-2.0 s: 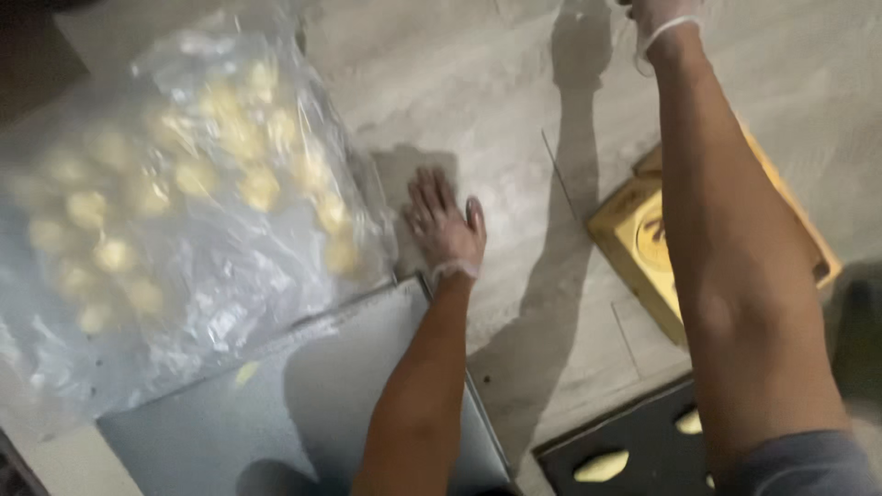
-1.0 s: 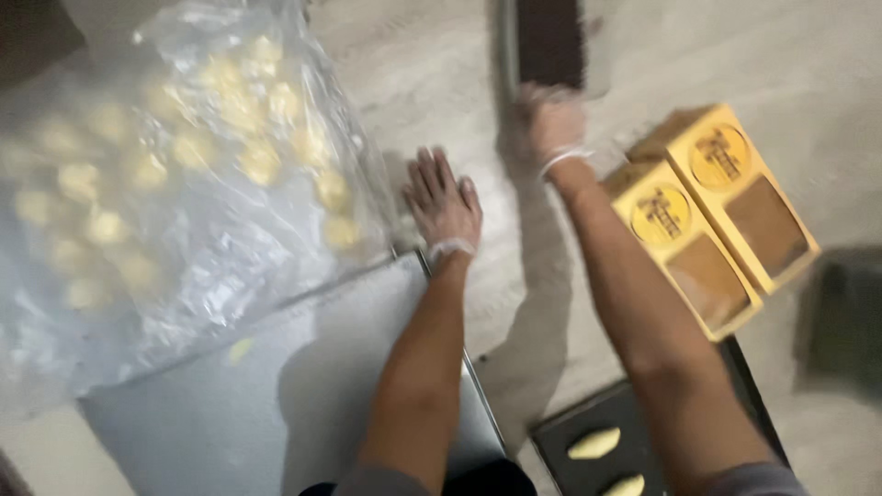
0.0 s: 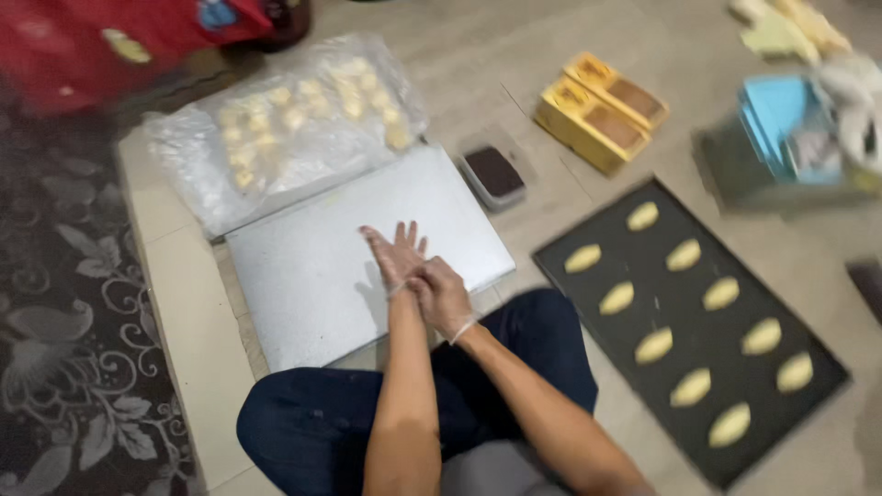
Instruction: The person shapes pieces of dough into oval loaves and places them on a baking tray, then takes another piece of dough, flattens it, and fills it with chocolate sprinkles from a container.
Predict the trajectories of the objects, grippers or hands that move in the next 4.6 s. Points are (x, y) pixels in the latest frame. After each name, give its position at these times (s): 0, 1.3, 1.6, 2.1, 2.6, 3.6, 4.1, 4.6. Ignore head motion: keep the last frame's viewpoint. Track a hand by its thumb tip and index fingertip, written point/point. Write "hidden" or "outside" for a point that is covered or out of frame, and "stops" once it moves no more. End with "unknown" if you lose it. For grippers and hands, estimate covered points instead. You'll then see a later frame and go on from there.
yellow dough ball: (397, 136) (397, 136) (397, 136) (374, 171) (407, 291) (406, 317) (392, 320) (395, 287)
left hand: (358, 234)/(369, 229) (364, 302)/(331, 282) (364, 307)/(332, 284) (361, 301)/(327, 279) (389, 266)/(403, 277) (373, 282)/(388, 313) (339, 288)/(375, 272) (359, 252)/(386, 277)
right hand: (404, 282)/(406, 284) (326, 102)/(344, 94) (326, 113)/(320, 99) (367, 187)/(369, 169) (405, 282)/(407, 290) (422, 287)/(410, 289) (403, 313)/(400, 308) (410, 275)/(407, 260)

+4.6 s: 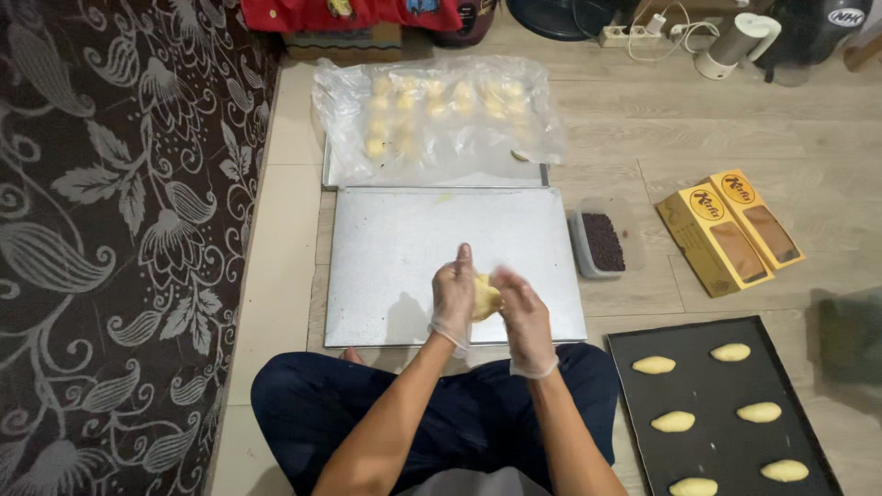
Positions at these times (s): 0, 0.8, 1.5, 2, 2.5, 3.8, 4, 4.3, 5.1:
clear container of chocolate sprinkles: (602, 241) (602, 241) (602, 241) (602, 241) (604, 244) (617, 262) (617, 262) (617, 262) (607, 272)
yellow dough ball: (484, 296) (468, 321) (473, 322) (484, 303) (481, 296) (616, 274) (615, 269) (616, 273) (521, 263)
left hand: (467, 251)/(478, 283) (470, 254)/(488, 265) (452, 274)/(476, 309) (494, 332)/(490, 309) (495, 319)/(494, 279) (646, 293)/(632, 261) (641, 290)/(632, 253) (648, 295)/(641, 259) (549, 292)/(537, 246)
right hand: (508, 293)/(506, 277) (483, 315)/(481, 307) (483, 324)/(482, 316) (476, 331)/(483, 305) (600, 278)/(599, 278) (614, 276)/(618, 264) (618, 281)/(614, 260) (626, 276)/(627, 266) (639, 296)/(637, 294)

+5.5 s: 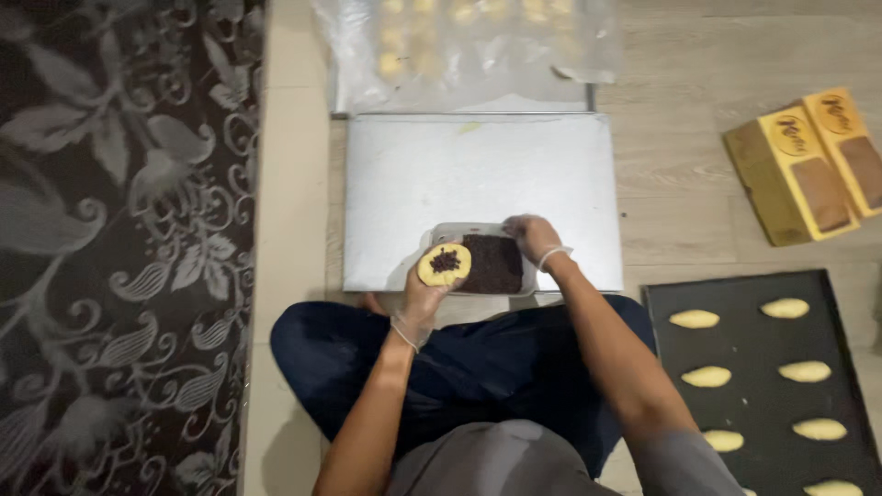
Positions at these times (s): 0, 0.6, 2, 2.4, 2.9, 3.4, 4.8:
clear container of chocolate sprinkles: (485, 260) (449, 247) stops
yellow dough ball: (444, 265) (442, 257) (455, 256) (459, 255) (442, 260) (456, 259) (463, 258)
left hand: (475, 283)/(452, 245) (478, 274)/(458, 231) (484, 275)/(463, 232) (486, 276)/(471, 231) (478, 279)/(455, 238) (488, 276)/(470, 236) (489, 291)/(479, 238)
right hand: (506, 234)/(504, 227) (464, 266)/(467, 256) (464, 266)/(466, 252) (458, 261)/(453, 253) (477, 282)/(469, 272) (469, 261)/(463, 253) (464, 263)/(467, 256)

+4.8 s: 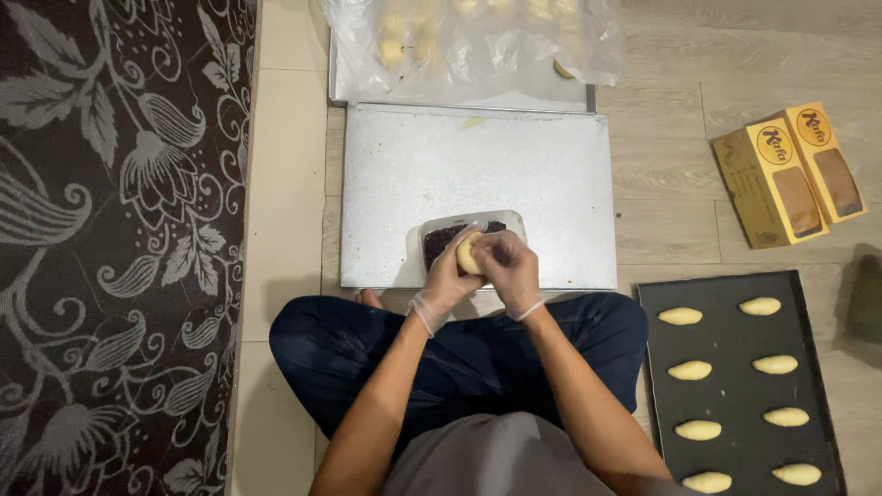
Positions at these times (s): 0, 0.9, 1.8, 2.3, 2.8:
yellow dough ball: (471, 254) (478, 260) (484, 256) (484, 267) (488, 262)
left hand: (497, 288)/(489, 234) (480, 250)/(491, 240) (488, 254)/(500, 244) (488, 257)/(494, 253) (490, 284)/(489, 247)
right hand: (472, 259)/(475, 252) (481, 267)/(483, 256) (478, 277)/(493, 261) (490, 272)/(491, 264) (493, 275)/(499, 263)

